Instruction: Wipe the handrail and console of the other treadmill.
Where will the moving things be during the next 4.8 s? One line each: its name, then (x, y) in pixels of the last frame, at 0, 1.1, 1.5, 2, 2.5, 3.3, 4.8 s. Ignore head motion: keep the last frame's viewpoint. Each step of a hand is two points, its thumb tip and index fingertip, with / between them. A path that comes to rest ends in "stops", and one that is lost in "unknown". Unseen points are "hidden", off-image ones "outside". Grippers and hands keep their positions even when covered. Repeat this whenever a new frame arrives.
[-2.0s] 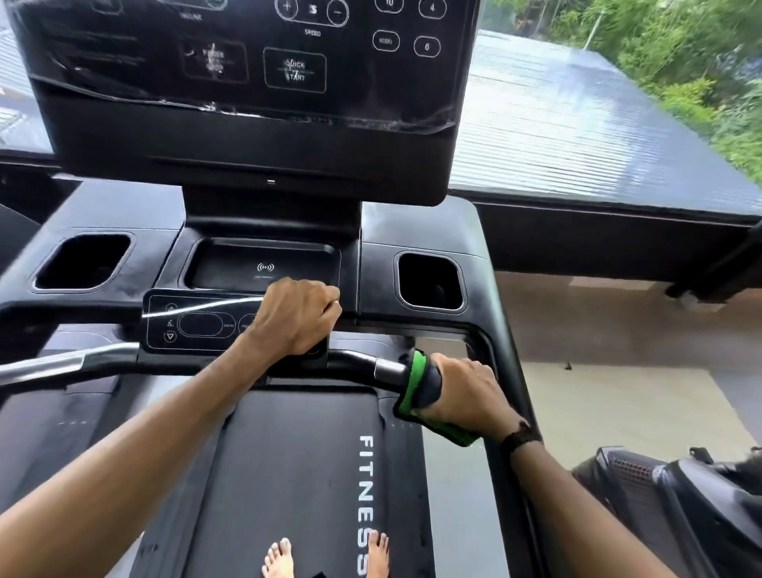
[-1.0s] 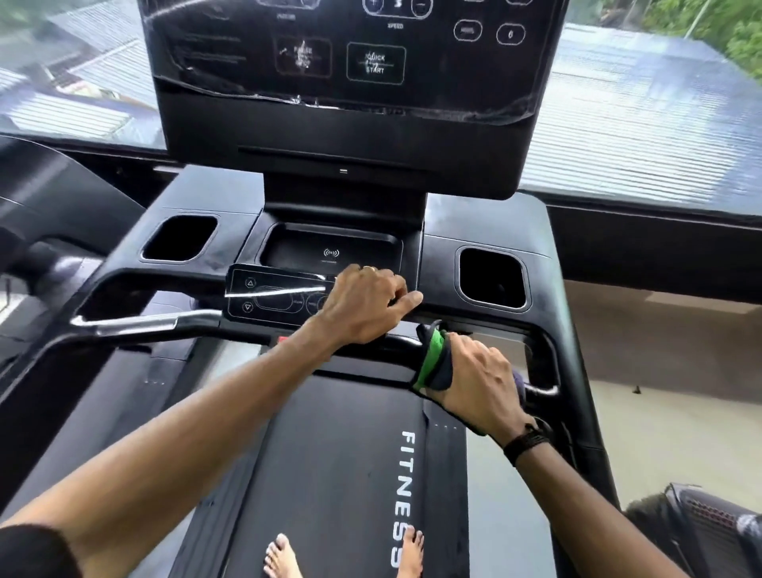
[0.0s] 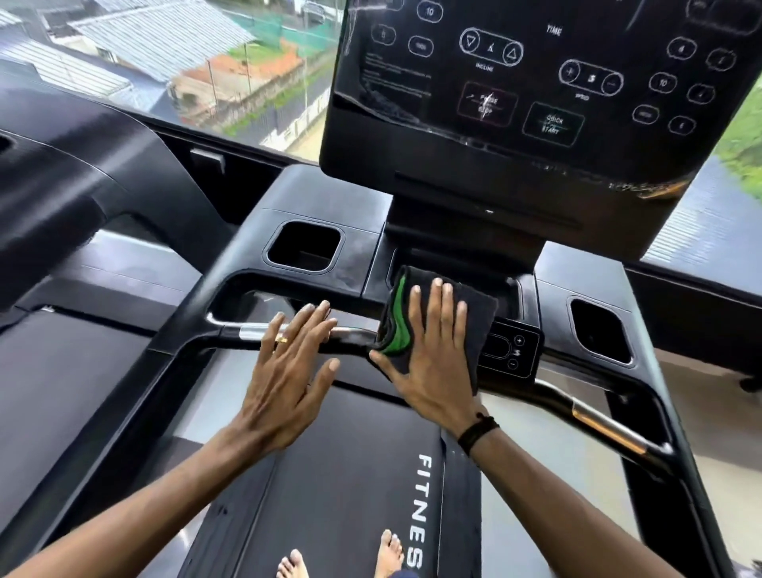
black and green cleaning cloth: (431, 327) (257, 340) (218, 336) (229, 337) (328, 345) outside (700, 515)
left hand: (333, 355)/(333, 319) (186, 401)/(108, 324) (167, 389)/(48, 334) (182, 371)/(116, 312) (294, 356)/(294, 303) (592, 542)/(599, 535) (617, 450)/(612, 437)
right hand: (369, 349)/(417, 290) (269, 352)/(271, 325) (227, 345)/(231, 321) (217, 357)/(242, 319) (345, 358)/(328, 325) outside/(701, 558) (707, 498)/(685, 496)

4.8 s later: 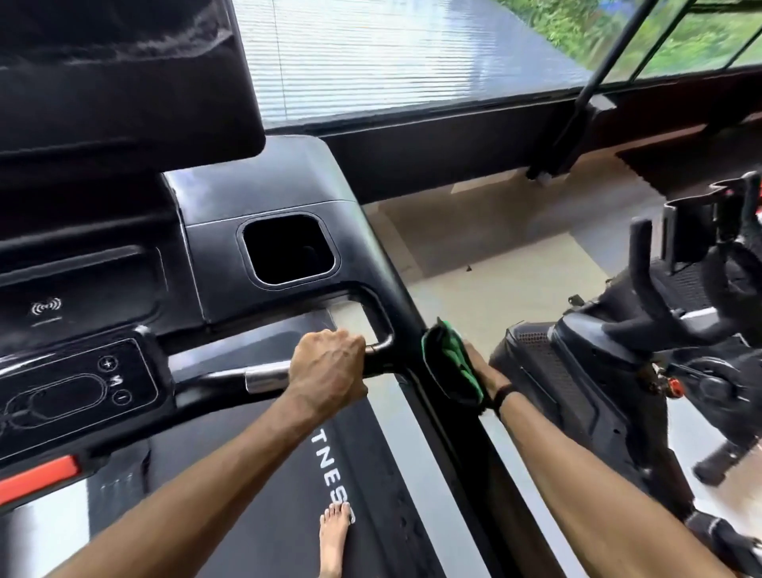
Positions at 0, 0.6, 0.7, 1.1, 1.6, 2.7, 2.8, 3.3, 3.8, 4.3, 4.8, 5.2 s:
black and green cleaning cloth: (452, 367) (448, 369) (473, 413) (428, 369) (456, 463) (496, 468) (508, 485) (491, 515) outside (543, 552) outside outside
left hand: (349, 372)/(344, 359) (349, 371)/(348, 365) (348, 371)/(350, 366) (350, 370)/(352, 362) (346, 378)/(359, 312) (521, 388)/(498, 356) (523, 389)/(498, 357) (541, 407)/(502, 358) (546, 427)/(515, 373) (584, 498)/(575, 423) (598, 534)/(587, 452) (597, 542)/(586, 465)
right hand: (451, 350)/(440, 355) (445, 340)/(442, 349) (468, 369)/(463, 379) (419, 311)/(426, 338) (441, 401)/(452, 402) (490, 413)/(472, 442) (503, 438)/(481, 458) (501, 441)/(499, 464) (567, 537)/(558, 576) (540, 489)/(528, 521) (550, 564)/(561, 574) (552, 526)/(539, 553)

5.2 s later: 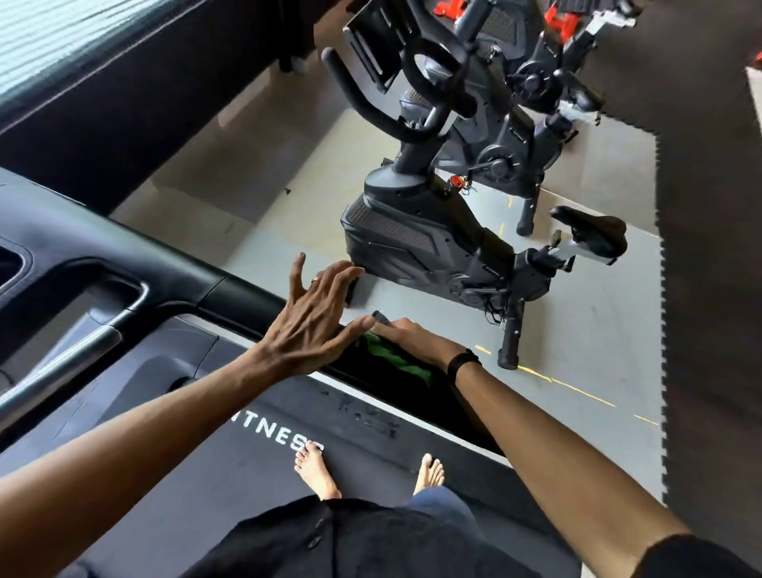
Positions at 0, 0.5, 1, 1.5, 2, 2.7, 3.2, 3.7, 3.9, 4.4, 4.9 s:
black and green cleaning cloth: (395, 358) (437, 413) (507, 408) (484, 391) (493, 431) (507, 448) (559, 485) (582, 531) (547, 491) (496, 439) (497, 474)
left hand: (371, 310)/(356, 268) (438, 318)/(409, 286) (436, 314)/(413, 311) (457, 325)/(429, 337) (450, 341)/(433, 347) (483, 419)/(438, 427) (521, 459)/(499, 465) (535, 507)/(516, 541) (480, 504)/(445, 508) (483, 446)/(451, 422) (525, 472)/(475, 468)
right hand: (364, 326)/(379, 350) (424, 381)/(415, 351) (488, 384)/(483, 402) (461, 368)/(461, 391) (483, 451)/(483, 401) (508, 423)/(492, 388) (571, 444)/(569, 433) (595, 484)/(594, 483) (562, 458)/(572, 460) (476, 437)/(439, 395) (422, 399)/(399, 356)

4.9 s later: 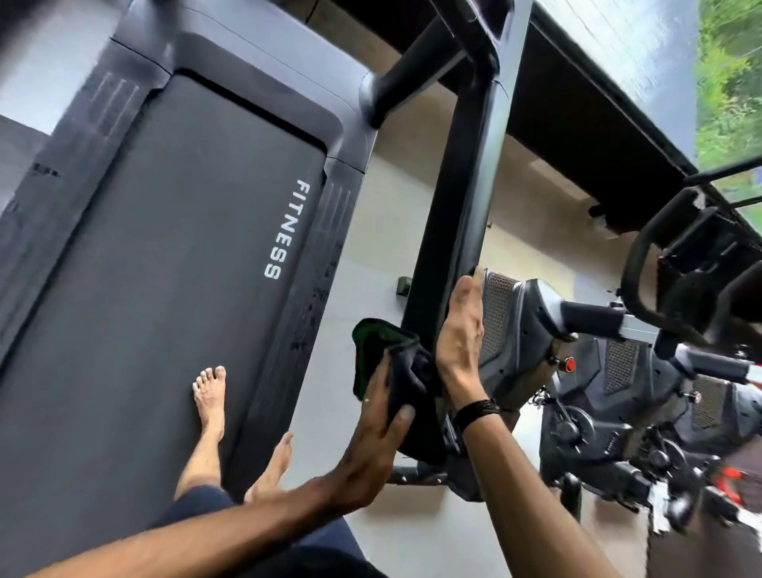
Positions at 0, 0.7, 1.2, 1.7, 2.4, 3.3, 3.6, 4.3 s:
black and green cleaning cloth: (399, 372) (406, 292) (431, 232) (421, 255) (472, 142) (471, 119) (459, 95) (464, 122)
left hand: (409, 400)/(399, 348) (416, 292)/(418, 288) (448, 233)/(434, 203) (431, 251)/(423, 242) (492, 145)/(477, 110) (504, 109)/(474, 81) (479, 87)/(467, 102) (490, 127)/(479, 124)
right hand: (467, 278)/(483, 263) (457, 236)/(497, 225) (499, 182)/(516, 185) (495, 183)/(510, 186) (517, 129)/(524, 125) (525, 124)/(522, 123) (513, 121)/(516, 127) (515, 118)/(532, 116)

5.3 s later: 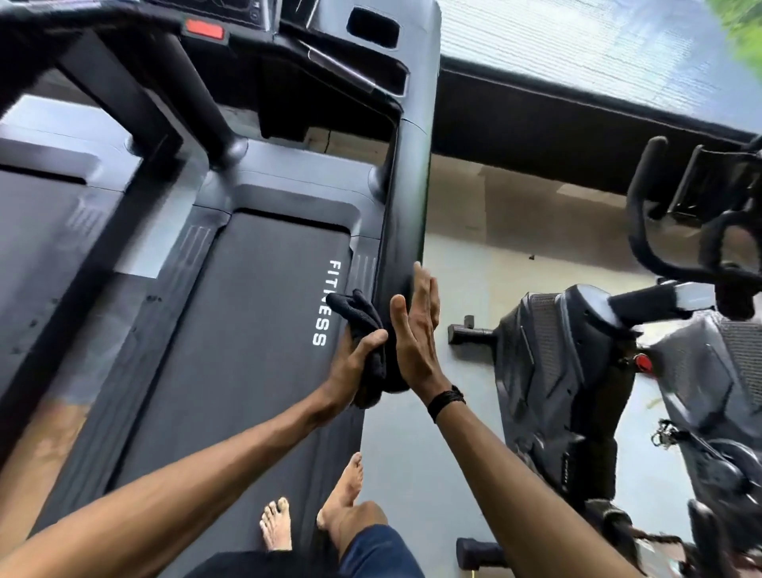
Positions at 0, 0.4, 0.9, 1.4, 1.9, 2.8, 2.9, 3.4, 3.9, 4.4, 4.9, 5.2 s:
black and green cleaning cloth: (363, 334) (348, 389) (464, 389) (373, 342) (398, 297) (409, 239) (406, 213) (417, 140) (414, 186) (420, 252) (406, 291) (349, 279)
left hand: (388, 336)/(380, 312) (364, 362)/(375, 382) (470, 351)/(484, 423) (351, 292)/(348, 304) (367, 249)/(348, 225) (396, 172)/(384, 150) (394, 158)/(385, 139) (395, 103)/(396, 108) (398, 133)/(390, 151) (399, 198)/(387, 212) (410, 248)/(379, 258) (343, 239)/(344, 239)
right hand: (399, 297)/(415, 269) (374, 390)/(402, 334) (429, 400)/(511, 362) (363, 312)/(408, 279) (393, 281)/(421, 252) (382, 220)/(424, 203) (380, 200)/(421, 179) (418, 117)/(430, 125) (403, 164)/(429, 177) (433, 225)/(425, 245) (408, 268)/(423, 275) (336, 253)/(372, 238)

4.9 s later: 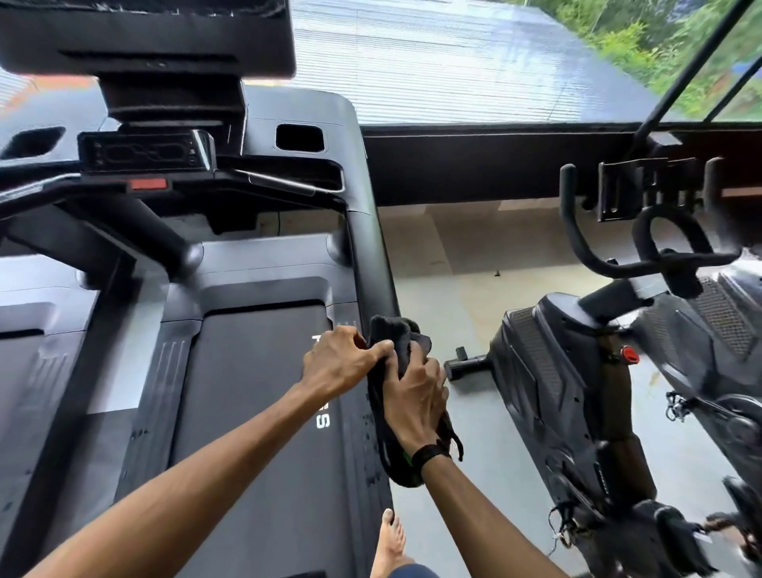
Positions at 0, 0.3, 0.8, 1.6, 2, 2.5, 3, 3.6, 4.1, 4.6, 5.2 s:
black and green cleaning cloth: (399, 375) (343, 388) (78, 435) outside outside outside outside outside (2, 228) outside outside
left hand: (390, 337)/(365, 353) (328, 353)/(328, 351) (79, 405)/(59, 395) outside outside outside outside outside outside outside outside
right hand: (394, 353)/(409, 352) (325, 369)/(354, 342) (96, 435)/(140, 305) outside outside outside outside outside (24, 183)/(20, 177) (11, 148)/(8, 142) outside

